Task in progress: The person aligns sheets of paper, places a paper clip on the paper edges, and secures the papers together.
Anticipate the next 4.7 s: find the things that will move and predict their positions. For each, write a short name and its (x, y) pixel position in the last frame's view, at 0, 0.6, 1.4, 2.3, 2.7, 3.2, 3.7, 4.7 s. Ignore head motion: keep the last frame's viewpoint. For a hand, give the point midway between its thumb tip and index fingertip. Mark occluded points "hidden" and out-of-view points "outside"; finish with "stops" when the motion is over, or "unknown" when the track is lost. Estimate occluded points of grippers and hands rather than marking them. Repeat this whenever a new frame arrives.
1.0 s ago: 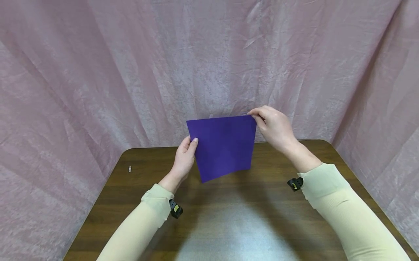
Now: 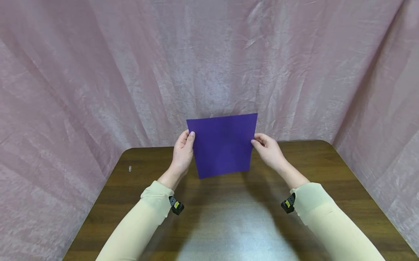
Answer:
stack of purple paper sheets: (223, 147) (224, 146) (225, 147) (226, 148) (226, 149) (226, 150) (225, 157) (228, 174)
left hand: (194, 131) (197, 136) (202, 149) (203, 149) (203, 149) (203, 150) (202, 157) (206, 172)
right hand: (249, 139) (243, 146) (245, 148) (246, 151) (246, 152) (246, 151) (246, 157) (246, 173)

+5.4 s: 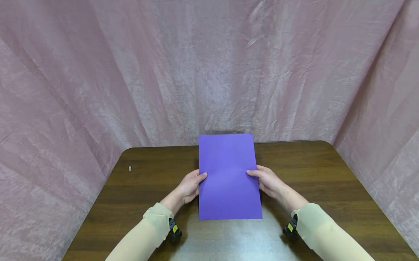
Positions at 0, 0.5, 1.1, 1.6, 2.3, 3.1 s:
left hand: (207, 173) (208, 173) (208, 172) (208, 173) (207, 173) (194, 165)

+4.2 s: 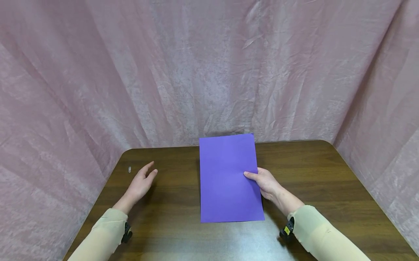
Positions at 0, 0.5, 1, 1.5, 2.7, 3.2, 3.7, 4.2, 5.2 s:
small metal paper clip: (130, 170) (130, 170) (130, 170) (130, 170) (129, 169) (130, 170) (132, 170) (137, 170) (161, 170)
left hand: (154, 164) (143, 167) (136, 174) (139, 173) (140, 172) (141, 173) (142, 173) (146, 174) (165, 176)

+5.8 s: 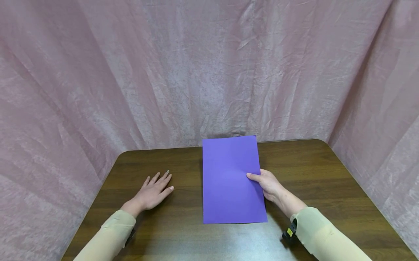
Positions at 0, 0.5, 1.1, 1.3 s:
small metal paper clip: (168, 173) (183, 177) stops
left hand: (171, 180) (183, 186) (182, 182) (182, 180)

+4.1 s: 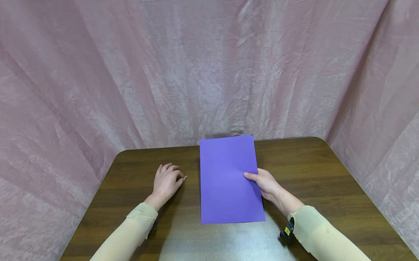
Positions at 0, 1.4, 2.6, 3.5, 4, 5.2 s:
small metal paper clip: (185, 178) (177, 182) stops
left hand: (182, 178) (172, 183) (174, 180) (174, 179) (171, 177) (173, 181)

